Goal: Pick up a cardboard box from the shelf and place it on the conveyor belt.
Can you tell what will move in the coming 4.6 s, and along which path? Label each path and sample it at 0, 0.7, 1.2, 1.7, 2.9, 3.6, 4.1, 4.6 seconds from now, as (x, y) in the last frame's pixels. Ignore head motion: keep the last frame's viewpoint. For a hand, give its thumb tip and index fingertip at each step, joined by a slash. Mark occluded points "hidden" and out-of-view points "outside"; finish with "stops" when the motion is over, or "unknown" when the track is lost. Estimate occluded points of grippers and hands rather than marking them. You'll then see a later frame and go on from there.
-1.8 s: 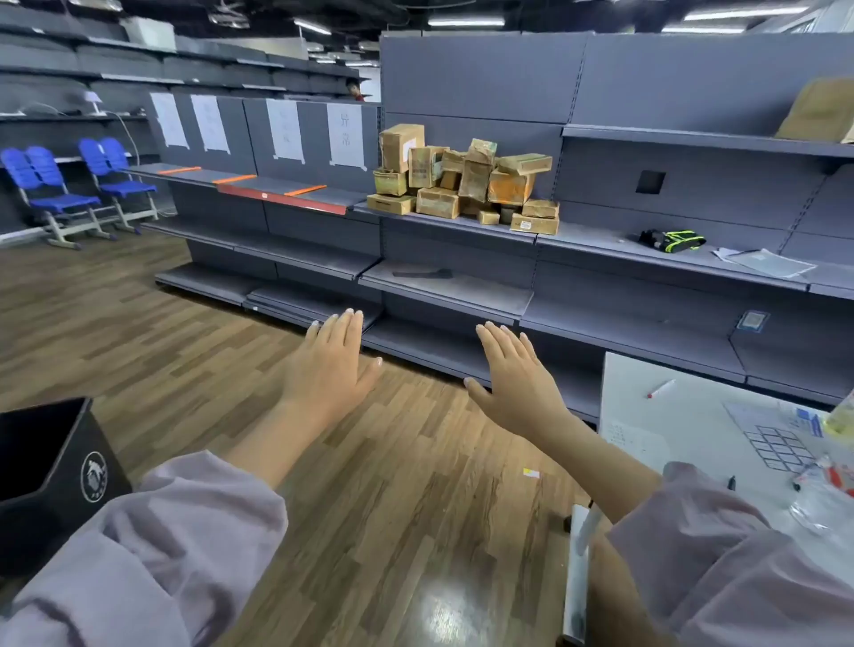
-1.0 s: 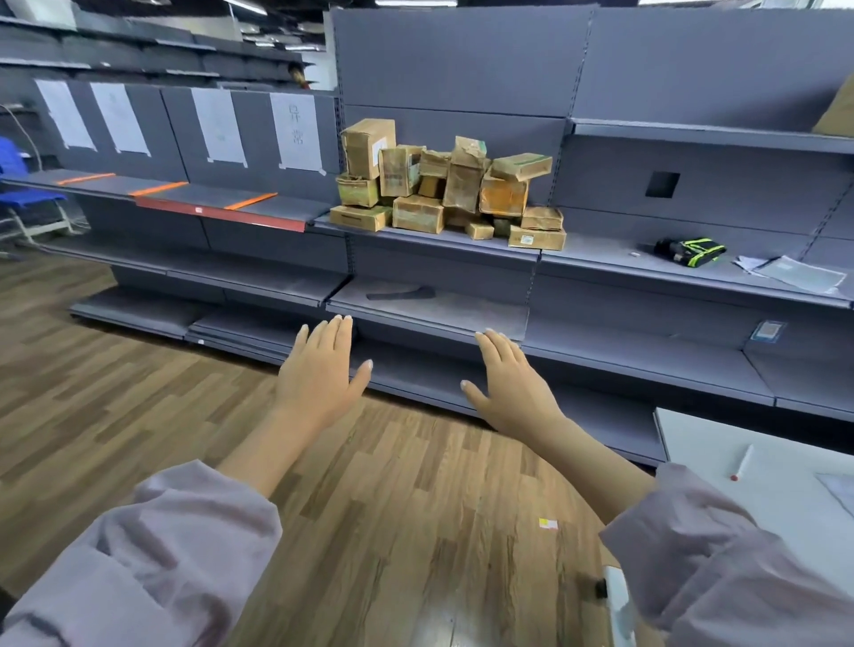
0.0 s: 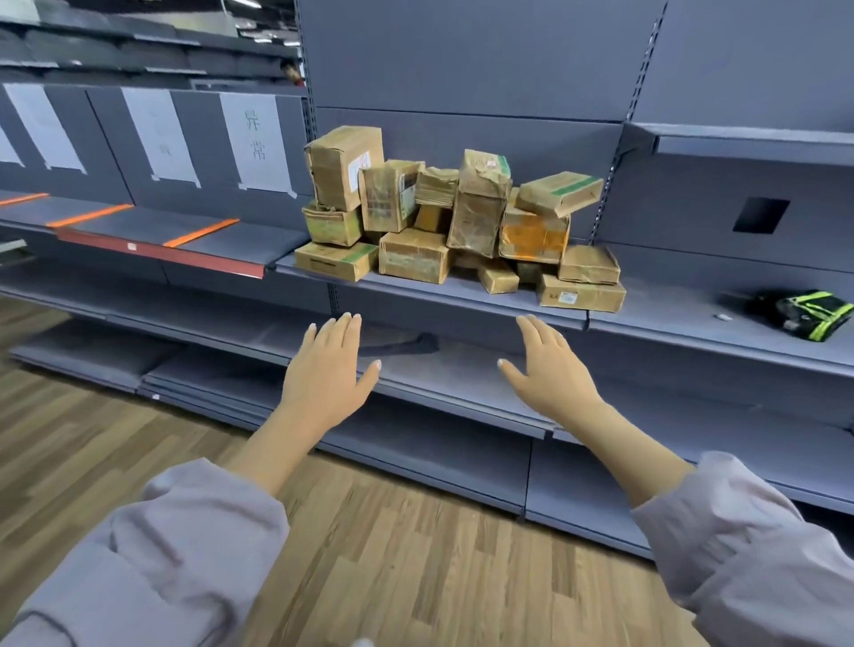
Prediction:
small cardboard box with green stripe and red-bordered sticker: (484, 173) (484, 173) (484, 173) (484, 173) (479, 148) (481, 152) (469, 155) (465, 155)
left hand: (371, 363)/(350, 318) (408, 245)/(399, 218) (440, 216)/(431, 191) (464, 177)/(451, 156) (472, 165)/(469, 159) (457, 152)/(433, 127) (443, 144)/(442, 109) (436, 150)/(425, 124)
right hand: (501, 357)/(522, 312) (484, 253)/(504, 230) (495, 219)/(512, 201) (501, 180)/(518, 169) (487, 163)/(504, 148) (505, 173)/(511, 152) (505, 153)/(503, 138) (496, 156)/(515, 136)

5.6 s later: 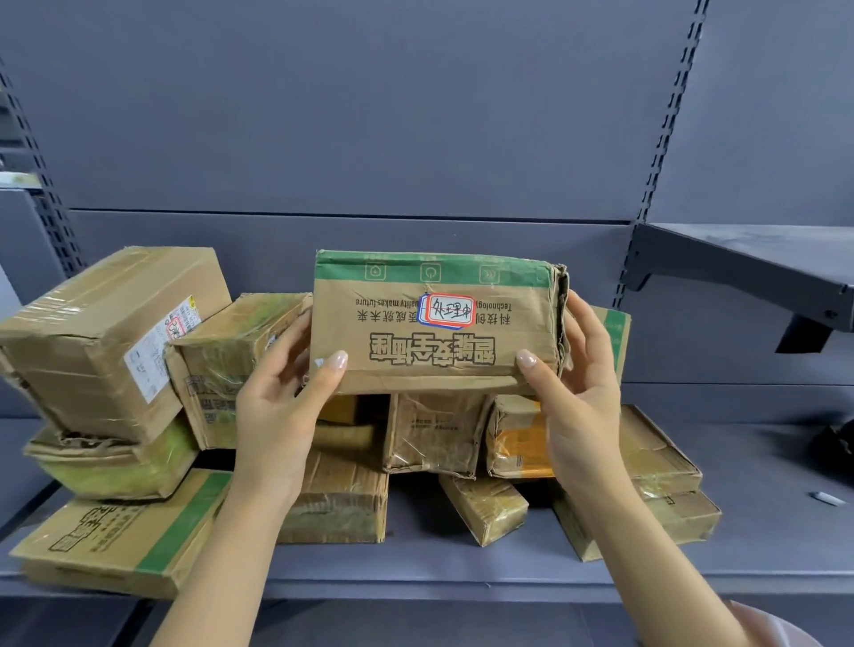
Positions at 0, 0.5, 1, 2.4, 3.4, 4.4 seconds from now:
small cardboard box with green stripe and red-bordered sticker: (438, 323) (438, 315) (325, 423) hidden outside outside
left hand: (351, 362)/(324, 309) (312, 370)/(276, 302) (201, 510)/(166, 442) unknown
right hand: (521, 357)/(564, 293) (548, 361)/(594, 281) (424, 439)/(458, 369) outside outside outside

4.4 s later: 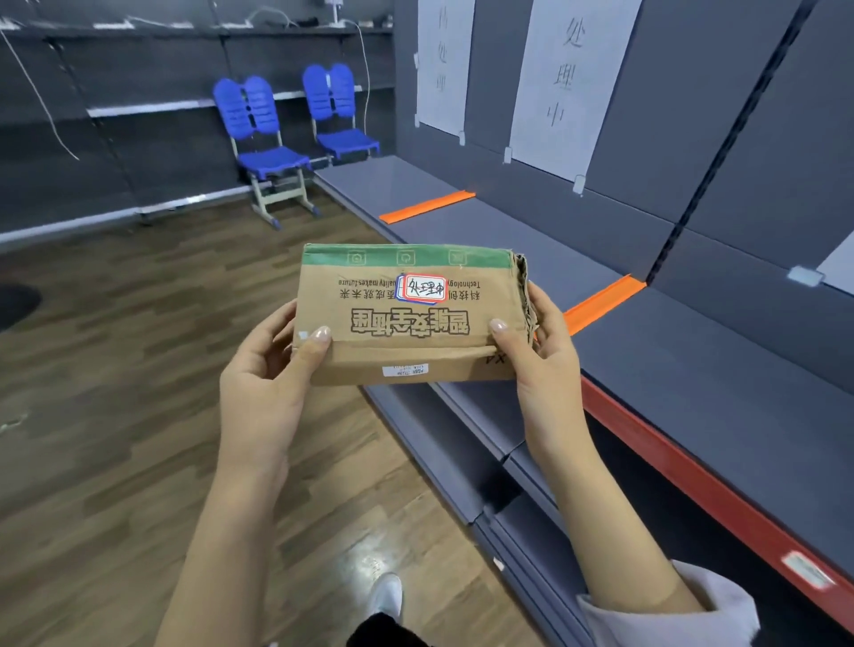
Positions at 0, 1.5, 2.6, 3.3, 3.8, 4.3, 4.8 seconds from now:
small cardboard box with green stripe and red-bordered sticker: (411, 315) (470, 202) (487, 236) (485, 247) (484, 241) (489, 236) (498, 228)
left hand: (322, 328)/(303, 296) (407, 158)/(412, 138) (437, 190)/(446, 174) (446, 197)/(452, 185) (436, 213)/(447, 208) (442, 210)/(452, 206) (454, 200)/(463, 198)
right hand: (493, 324)/(514, 280) (465, 184)/(494, 173) (483, 212)/(508, 211) (488, 223)/(515, 228) (463, 229)/(491, 223) (466, 228)/(493, 213) (477, 224)/(502, 209)

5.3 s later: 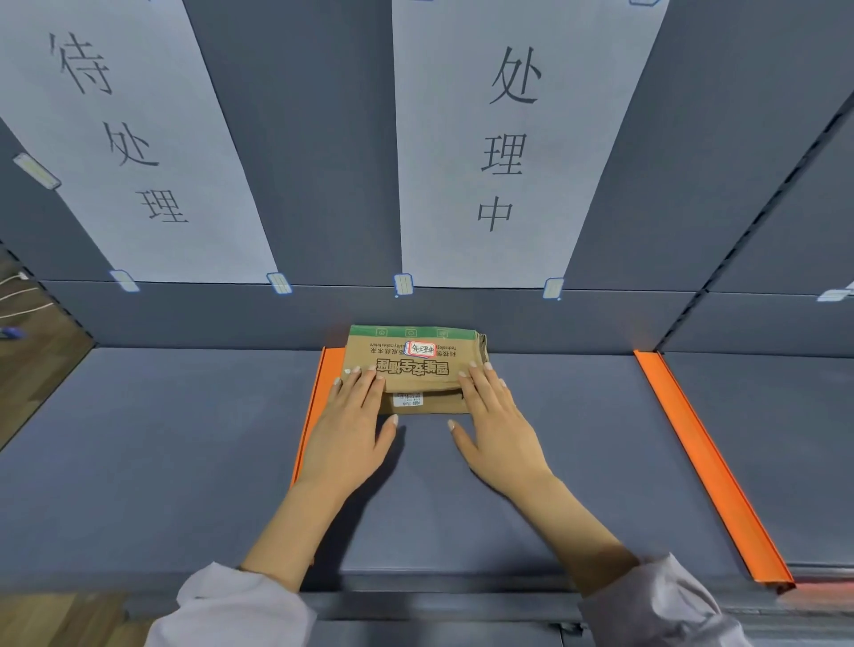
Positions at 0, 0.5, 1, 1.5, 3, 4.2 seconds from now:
left hand: (398, 405)/(382, 359) (444, 383)/(430, 347) (658, 426)/(639, 366) outside outside outside
right hand: (450, 415)/(463, 365) (514, 384)/(538, 331) (774, 484)/(831, 443) outside unknown

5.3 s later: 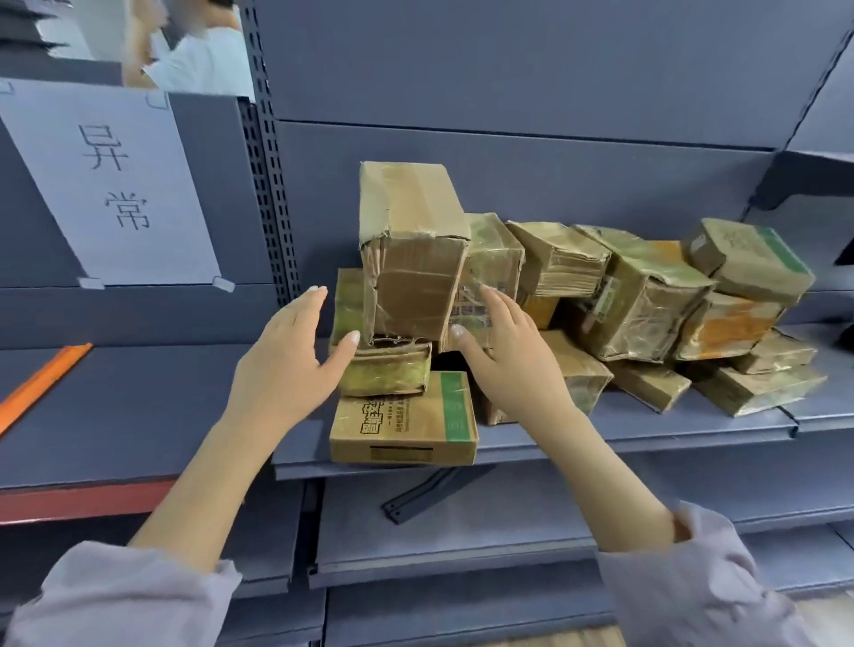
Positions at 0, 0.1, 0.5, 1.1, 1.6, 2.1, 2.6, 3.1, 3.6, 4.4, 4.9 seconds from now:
large taped cardboard box with white shipping label: (412, 251) (412, 251) (406, 250) (407, 245) (410, 227) (424, 227) (430, 248) (439, 251) (467, 293) (457, 317) (461, 331)
left hand: (353, 331)/(323, 279) (356, 306)/(321, 261) (391, 213)/(352, 196) (403, 221)/(388, 203) (429, 244)/(378, 198) (425, 250)/(396, 222) (440, 270)/(404, 231) (378, 238)/(335, 110) (399, 268)/(409, 130) (405, 301)/(364, 219) (385, 349)/(359, 240)
right hand: (455, 322)/(482, 278) (455, 296)/(482, 256) (440, 226)/(468, 201) (436, 228)/(445, 215) (466, 240)/(484, 212) (434, 308)/(513, 211) (461, 304)/(517, 220) (546, 304)/(550, 199) (588, 308)/(552, 215) (588, 294)/(584, 212) (575, 276)/(556, 232)

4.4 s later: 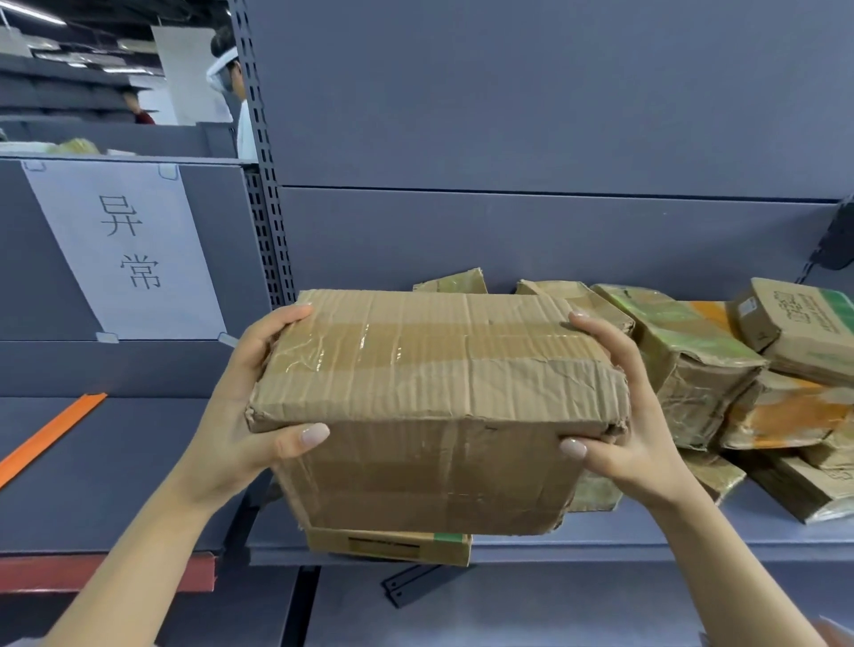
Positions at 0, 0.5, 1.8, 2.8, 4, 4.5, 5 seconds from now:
large taped cardboard box with white shipping label: (438, 407) (445, 422) (427, 388) (396, 418) (399, 347) (390, 359) (419, 383)
left hand: (332, 426)/(319, 310) (319, 473)/(297, 341) (339, 501)/(291, 350) (310, 460)/(292, 363) (299, 469)/(256, 253) (252, 442)/(254, 258) (266, 444)/(238, 268)
right hand: (567, 424)/(570, 310) (564, 383)/(553, 316) (550, 416)/(567, 339) (468, 451)/(517, 346) (516, 393)/(546, 263) (523, 377)/(529, 259) (550, 340)/(557, 280)

